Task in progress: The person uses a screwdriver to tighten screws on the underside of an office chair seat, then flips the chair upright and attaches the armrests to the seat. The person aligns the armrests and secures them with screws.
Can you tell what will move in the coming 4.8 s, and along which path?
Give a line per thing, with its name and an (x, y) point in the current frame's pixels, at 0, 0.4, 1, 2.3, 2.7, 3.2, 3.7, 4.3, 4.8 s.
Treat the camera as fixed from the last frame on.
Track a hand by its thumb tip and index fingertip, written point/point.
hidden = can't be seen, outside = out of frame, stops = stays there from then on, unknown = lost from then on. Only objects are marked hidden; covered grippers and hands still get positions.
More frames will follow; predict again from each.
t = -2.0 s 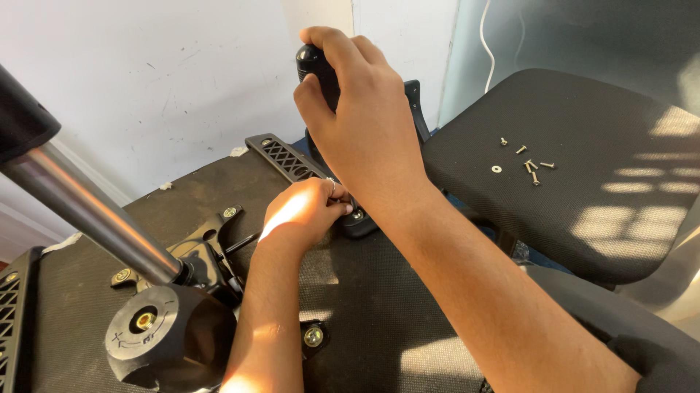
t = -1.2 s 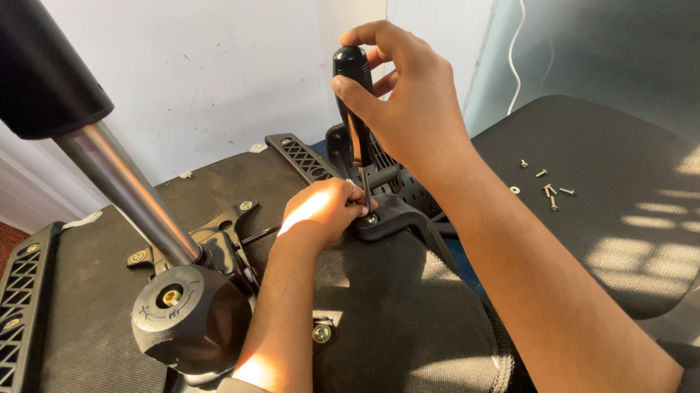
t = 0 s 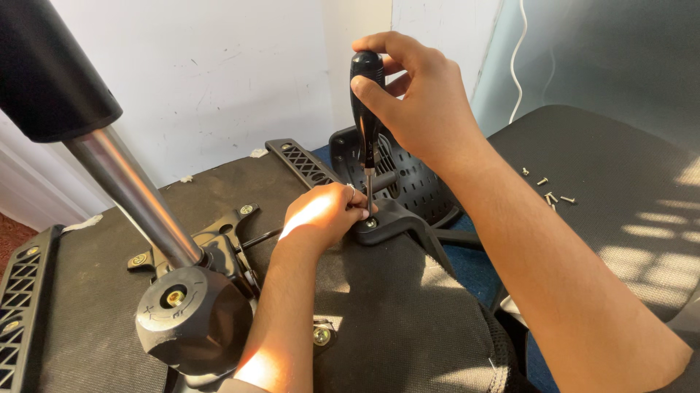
left hand: (362, 215)/(368, 212) (363, 213)/(369, 211) (371, 210)/(368, 203) (370, 202)/(367, 195) (369, 201)/(367, 196) (369, 202)/(366, 196) stops
right hand: (357, 85)/(355, 47) (358, 79)/(384, 54) (353, 82)/(367, 57) (352, 80)/(355, 43) (354, 78)/(346, 48) (342, 81)/(363, 46) (338, 90)/(343, 43) (354, 78)/(366, 45) (346, 78)/(380, 46)

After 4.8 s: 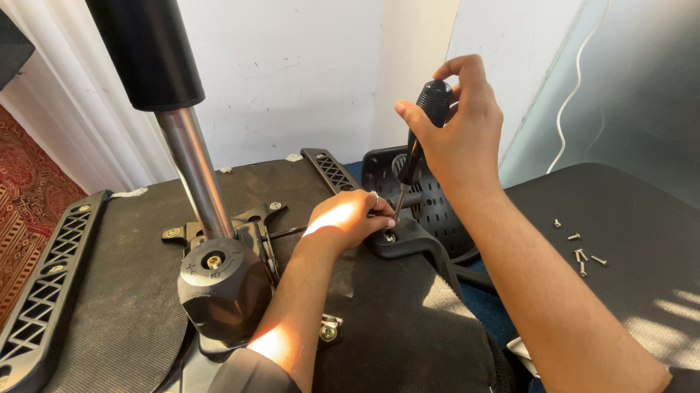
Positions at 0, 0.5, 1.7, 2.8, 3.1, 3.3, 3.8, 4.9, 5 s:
black-handled screwdriver: (417, 152) (414, 151) (411, 151) (415, 152) (417, 151) (424, 153) (416, 152) (430, 201) (428, 218)
left hand: (392, 225)/(389, 221) (390, 225)/(386, 222) (391, 227)/(384, 224) (385, 225)/(384, 222) (385, 225)/(385, 222) (384, 226)/(384, 223) (382, 225)/(382, 219) (354, 238)/(355, 220) (346, 254)/(349, 234)
right hand: (400, 106)/(438, 83) (411, 116)/(422, 82) (407, 110)/(428, 88) (421, 115)/(433, 84) (416, 113)/(436, 82) (424, 111)/(444, 80) (407, 115)/(422, 83) (441, 125)/(458, 103) (441, 136)/(457, 118)

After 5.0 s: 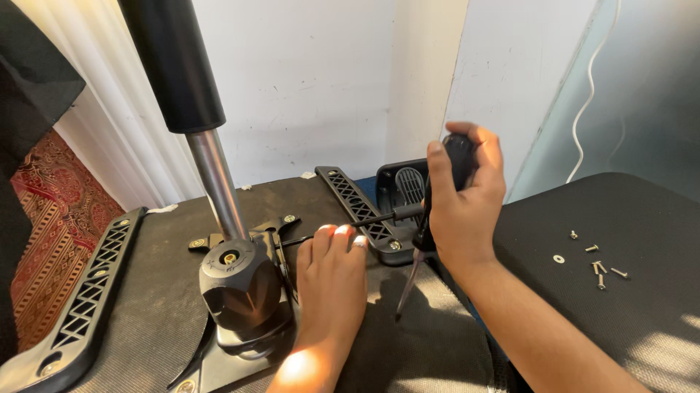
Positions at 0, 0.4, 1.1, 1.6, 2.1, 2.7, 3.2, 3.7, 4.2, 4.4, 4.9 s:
black-handled screwdriver: (429, 224) (415, 282) (467, 278) (516, 302) (535, 307) (562, 330) (536, 312) (542, 297) (550, 273) (544, 255) (547, 244)
black office chair with armrests: (268, 288) (268, 288) (276, 312) (275, 308) (278, 303) (282, 290) (268, 290) (267, 234) (277, 220) (280, 229) (274, 226)
left hand: (356, 260)/(359, 240) (284, 280)/(273, 244) (278, 276)/(232, 238) (274, 265)/(230, 231) (110, 324)/(66, 313) (60, 327)/(70, 327) (52, 356)/(57, 357) (49, 372)/(53, 369) (51, 343)/(55, 348) (69, 336)/(64, 350) (81, 324)/(79, 348)
right hand: (437, 146)/(453, 128) (434, 211)/(451, 203) (444, 220)/(443, 222) (455, 276)/(439, 266) (459, 297)/(441, 269) (468, 296)/(458, 287) (459, 262)/(460, 275) (463, 235)/(468, 250) (463, 211)/(461, 224) (455, 202)/(457, 218) (433, 173)/(433, 200)

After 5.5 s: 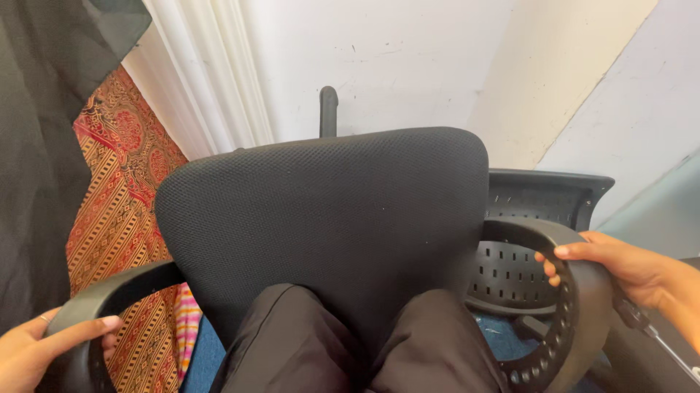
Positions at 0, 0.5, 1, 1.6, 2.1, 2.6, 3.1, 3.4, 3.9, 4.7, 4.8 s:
black-handled screwdriver: (643, 323) (596, 196) (566, 145) (570, 130) (558, 137) (544, 186) (534, 203) (526, 219) (504, 271) hidden hidden
black office chair with armrests: (328, 229) (323, 183) (317, 179) (321, 171) (316, 183) (321, 182) (328, 187) (336, 185) (306, 186) (336, 180) (343, 177)
black perforated chair backrest: (516, 253) (516, 253) (516, 253) (516, 253) (516, 253) (516, 253) (516, 253) (516, 253) (516, 253) (512, 237) (514, 231)
left hand: (114, 316)/(111, 315) (111, 141)/(129, 133) (117, 155)/(139, 166) (100, 76)/(124, 109) (74, 84)/(112, 116) (166, 166)/(137, 169) (206, 197)/(157, 195) (211, 193)/(161, 193) (400, 219)/(385, 190) (481, 232)/(470, 175) (483, 231)/(471, 176)
right hand: (559, 244)/(546, 259) (535, 130)/(529, 139) (497, 77)/(501, 94) (511, 53)/(506, 71) (483, 91)/(494, 108) (497, 124)/(505, 136) (494, 132)/(504, 143) (517, 132)/(514, 149) (497, 218)/(507, 210) (500, 219)/(502, 186) (500, 211)/(501, 181)

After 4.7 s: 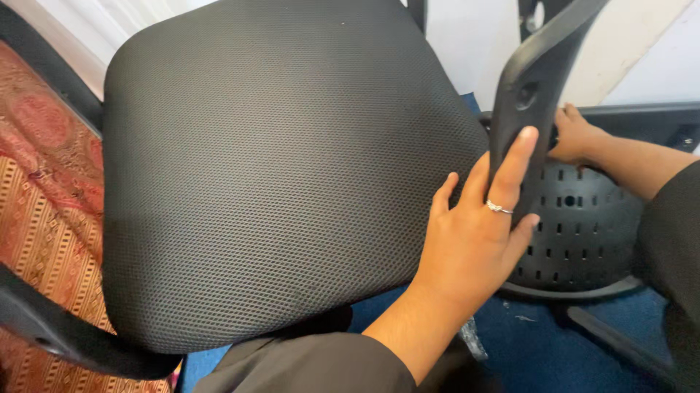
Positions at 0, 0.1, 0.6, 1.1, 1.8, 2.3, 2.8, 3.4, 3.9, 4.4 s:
black office chair with armrests: (279, 169) (292, 161) (296, 155) (277, 171) (269, 173) (269, 173) (269, 173) (269, 173) (269, 173) hidden
black perforated chair backrest: (571, 202) (574, 194) (565, 179) (607, 267) outside hidden hidden hidden hidden hidden
left hand: (534, 224)/(524, 135) (537, 222)/(527, 136) (536, 208)/(533, 131) (534, 226)/(547, 138) (602, 265)/(598, 173) (641, 279)/(606, 151) (698, 229)/(602, 183) unknown
right hand: (541, 155)/(547, 108) (542, 144)/(546, 101) (535, 112)/(537, 85) (578, 182)/(579, 152) outside outside unknown

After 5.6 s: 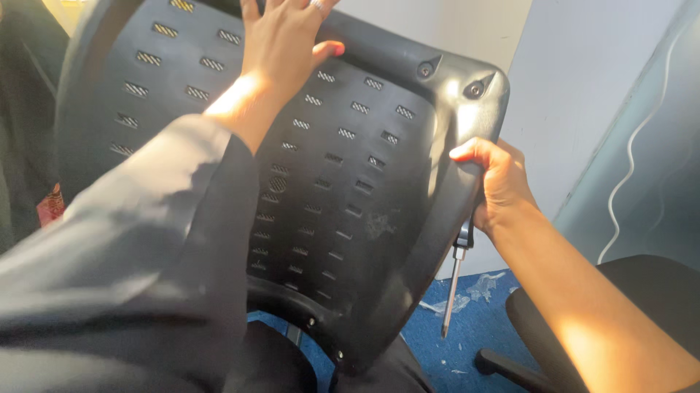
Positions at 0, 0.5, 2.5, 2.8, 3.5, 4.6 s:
black-handled screwdriver: (463, 242) (464, 267) (382, 278) (374, 305) (378, 329) (427, 321)
black office chair with armrests: hidden (191, 298) (260, 273) stops
black perforated chair backrest: (282, 180) (298, 202) (265, 99) (268, 114) (298, 163) (337, 179)
left hand: (329, 56)/(323, 4) (214, 290)/(183, 319) unknown
right hand: (457, 152)/(453, 148) (464, 180)/(460, 178) (366, 186)/(367, 205) (361, 222)/(364, 242) (380, 259)/(385, 273) (427, 256)/(433, 263)

